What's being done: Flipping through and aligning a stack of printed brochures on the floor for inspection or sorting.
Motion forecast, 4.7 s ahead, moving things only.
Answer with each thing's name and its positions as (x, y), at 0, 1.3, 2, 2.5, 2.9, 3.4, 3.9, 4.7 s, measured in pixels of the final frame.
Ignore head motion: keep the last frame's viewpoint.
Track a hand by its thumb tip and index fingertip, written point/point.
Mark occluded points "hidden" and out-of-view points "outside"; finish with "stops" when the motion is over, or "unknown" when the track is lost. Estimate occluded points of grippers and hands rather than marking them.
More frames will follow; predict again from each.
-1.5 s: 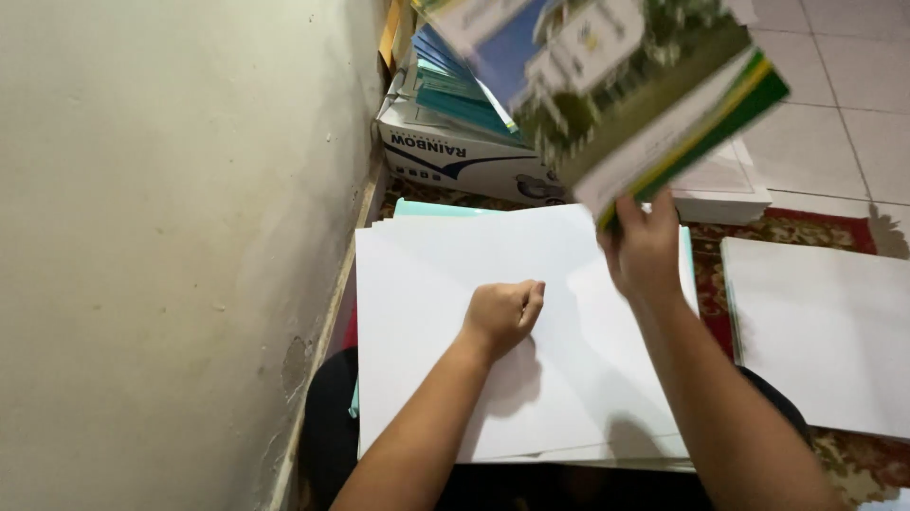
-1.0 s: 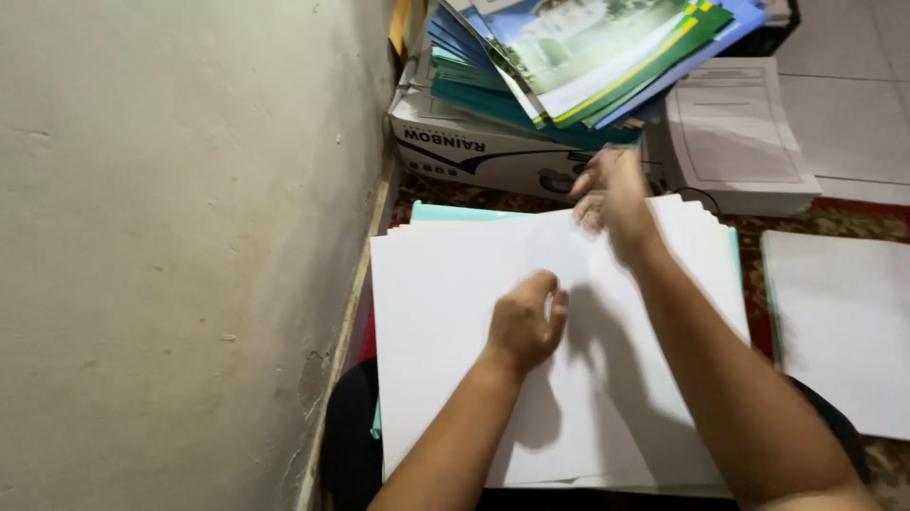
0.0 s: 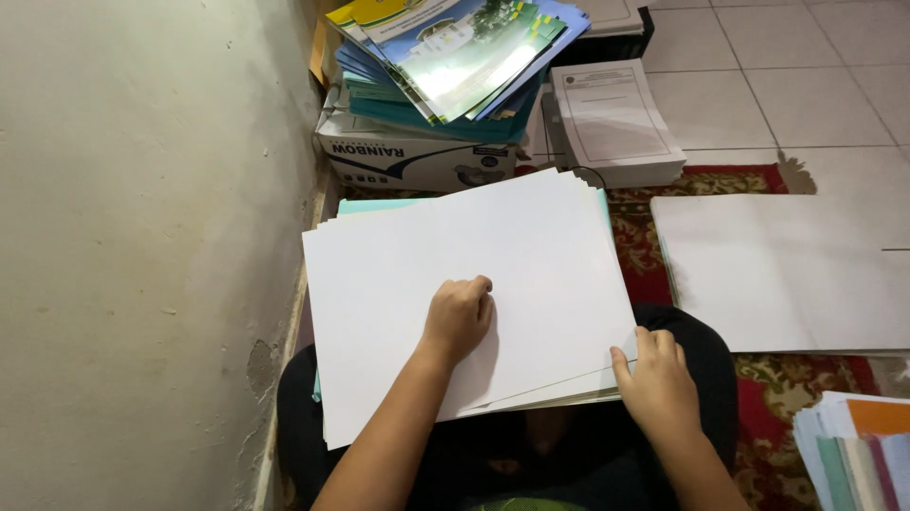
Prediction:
green and yellow brochure: (472, 298) (470, 299) (474, 298) (501, 300) (451, 343) (450, 343) (452, 344) (469, 339)
left hand: (480, 295)/(486, 294) (505, 190)/(510, 183) (496, 189)/(509, 176) (428, 310)/(461, 331) (384, 360)/(367, 352) (499, 262)/(490, 232) (486, 259)/(472, 227) (476, 262)/(475, 227)
right hand: (615, 353)/(636, 334) (612, 325)/(629, 293) (623, 325)/(626, 301) (633, 381)/(601, 350) (545, 384)/(546, 340) (528, 380)/(524, 335) (524, 370)/(523, 322) (520, 332)/(514, 292)

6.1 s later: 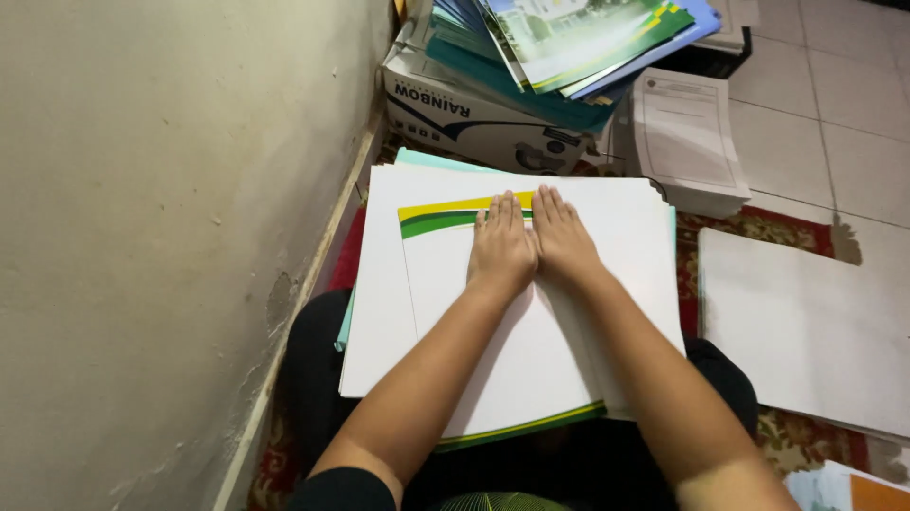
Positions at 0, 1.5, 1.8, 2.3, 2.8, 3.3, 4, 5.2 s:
green and yellow brochure: (495, 319) (488, 319) (486, 312) (495, 307) (497, 311) (546, 289) (536, 290) (577, 283)
left hand: (525, 231)/(515, 197) (552, 240)/(548, 205) (538, 202)/(529, 167) (519, 193)/(507, 154) (560, 279)/(575, 237) (588, 303)/(599, 294) (531, 324)/(493, 348) (425, 165)/(430, 118)
right hand: (527, 237)/(536, 199) (561, 371)/(569, 324) (555, 352)/(564, 305) (534, 292)/(548, 249) (576, 389)/(594, 349) (621, 338)/(618, 353) (629, 389)/(611, 391) (583, 388)/(587, 395)

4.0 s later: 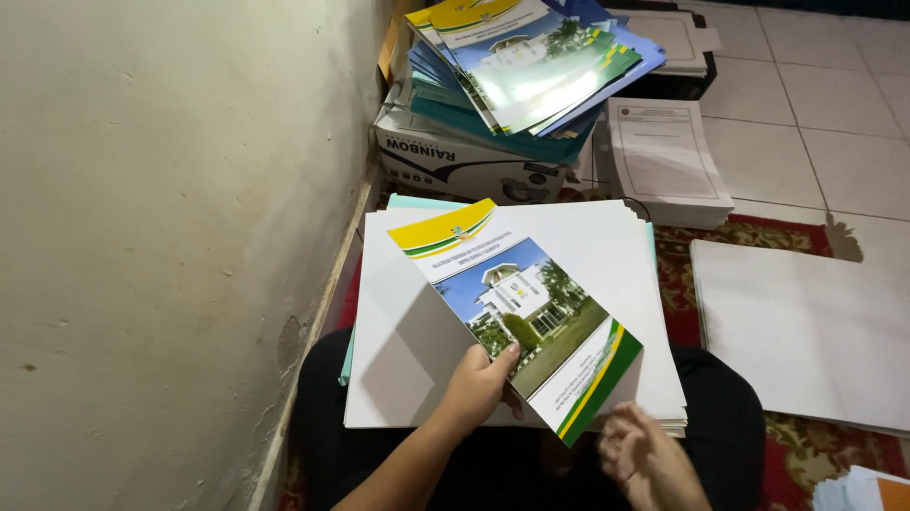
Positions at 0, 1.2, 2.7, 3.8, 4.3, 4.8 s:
green and yellow brochure: (515, 312) (564, 305) (529, 52) stops
green and yellow brochure: (419, 341) (419, 341) (419, 341) (419, 341) (419, 341) (497, 316)
left hand: (523, 347)/(489, 373) (418, 210)/(419, 169) (550, 333)/(561, 305) (557, 347)/(559, 317) (547, 340)/(550, 323) (545, 341)/(548, 329)
right hand: (630, 406)/(613, 410) (586, 408)/(592, 415) (643, 379)/(661, 354) (638, 388)/(663, 364) (633, 388)/(656, 365) (646, 378)/(666, 358)

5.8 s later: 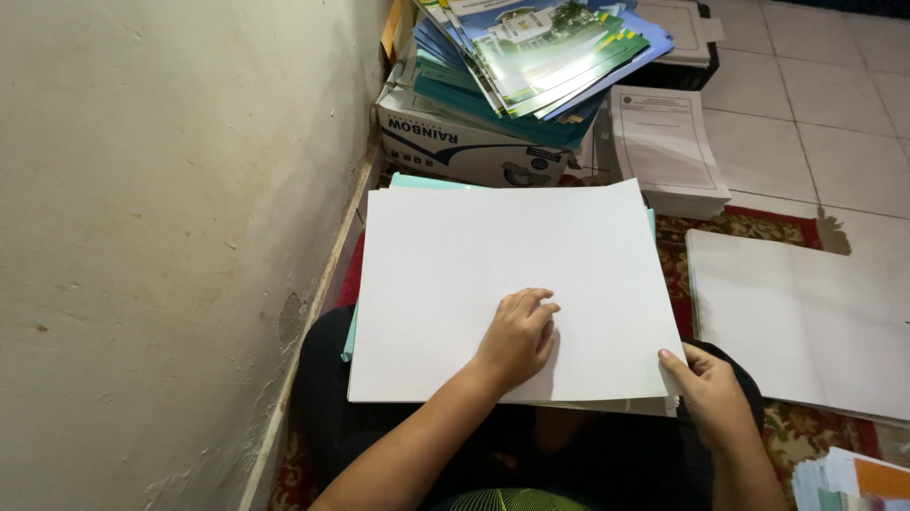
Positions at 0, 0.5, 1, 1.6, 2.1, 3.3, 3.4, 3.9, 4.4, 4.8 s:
green and yellow brochure: (509, 295) (567, 298) (515, 307) (501, 310) (494, 315) stops
left hand: (547, 325)/(557, 314) (546, 348)/(566, 346) (461, 317)/(476, 324) (445, 331)/(441, 302) (460, 302)/(438, 276) (556, 276)/(554, 243) (556, 276)/(554, 243) (540, 257)/(535, 224) (603, 305)/(618, 272) (530, 237)/(532, 210)
right hand: (664, 353)/(650, 351) (750, 339)/(754, 327) (629, 381)/(624, 351) (587, 356)/(579, 359) (561, 348)/(557, 338) (553, 341)/(571, 302) (552, 341)/(571, 301) (543, 322)/(560, 287) (560, 274)/(561, 244) (574, 339)/(551, 309)

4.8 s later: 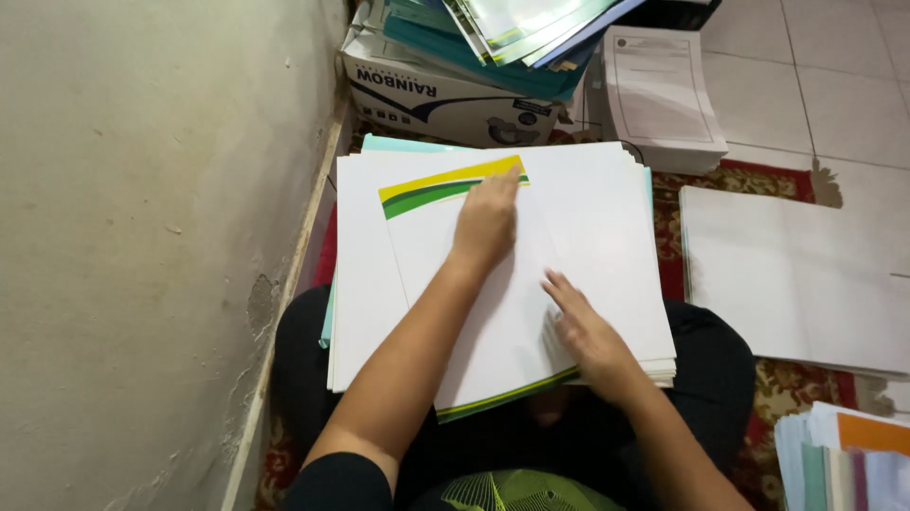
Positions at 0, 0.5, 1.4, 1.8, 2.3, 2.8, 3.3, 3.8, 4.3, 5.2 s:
left hand: (517, 202)/(519, 171) (456, 174)/(473, 206) (478, 174)/(494, 193) (492, 180)/(498, 197) (485, 181)/(493, 206) (511, 189)/(499, 207) (414, 182)/(437, 177) (439, 178)/(452, 174) (552, 275)/(550, 238) (514, 226)/(503, 189)
right hand: (569, 314)/(542, 281) (497, 190)/(506, 155) (520, 231)/(524, 193) (538, 265)/(536, 226) (522, 219)/(518, 184) (553, 290)/(548, 248) (466, 183)/(485, 146) (554, 285)/(566, 251) (555, 289)/(565, 254) (549, 306)/(567, 269)

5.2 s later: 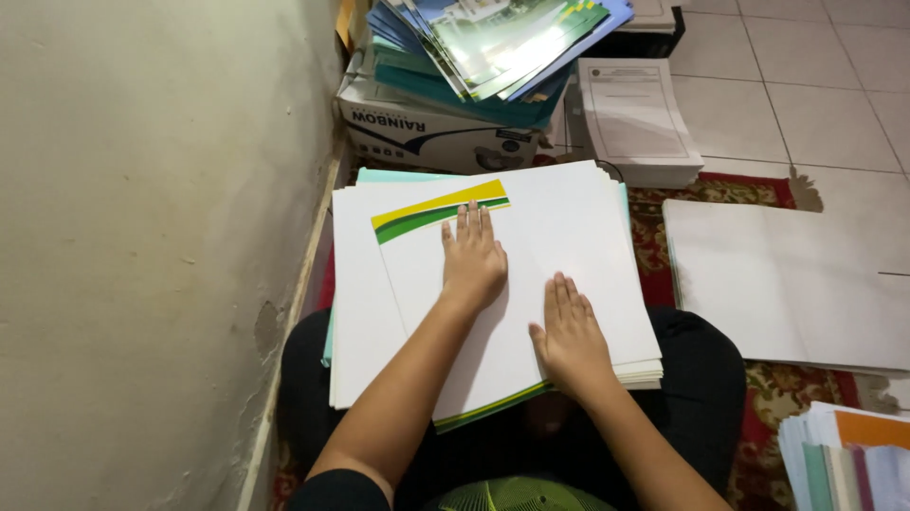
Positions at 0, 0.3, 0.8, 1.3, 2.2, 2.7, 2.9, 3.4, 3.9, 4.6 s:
green and yellow brochure: (469, 302) (476, 299) (475, 300) (474, 298) (475, 311) (478, 304) (479, 305) (475, 304) (474, 303) (517, 257)
left hand: (497, 247)/(485, 214) (495, 246)/(485, 212) (491, 243)/(484, 210) (491, 243)/(482, 210) (511, 198)/(496, 169) (509, 212)/(501, 182) (508, 210)/(501, 179) (508, 210)/(502, 178) (502, 210)/(496, 181) (554, 257)/(537, 272)
right hand: (533, 321)/(550, 286) (515, 285)/(524, 248) (521, 285)/(529, 248) (512, 268)/(521, 233) (551, 355)/(559, 308) (516, 246)/(518, 213) (515, 263)/(523, 226) (550, 377)/(576, 328) (567, 343)/(578, 315) (596, 317)/(594, 317)

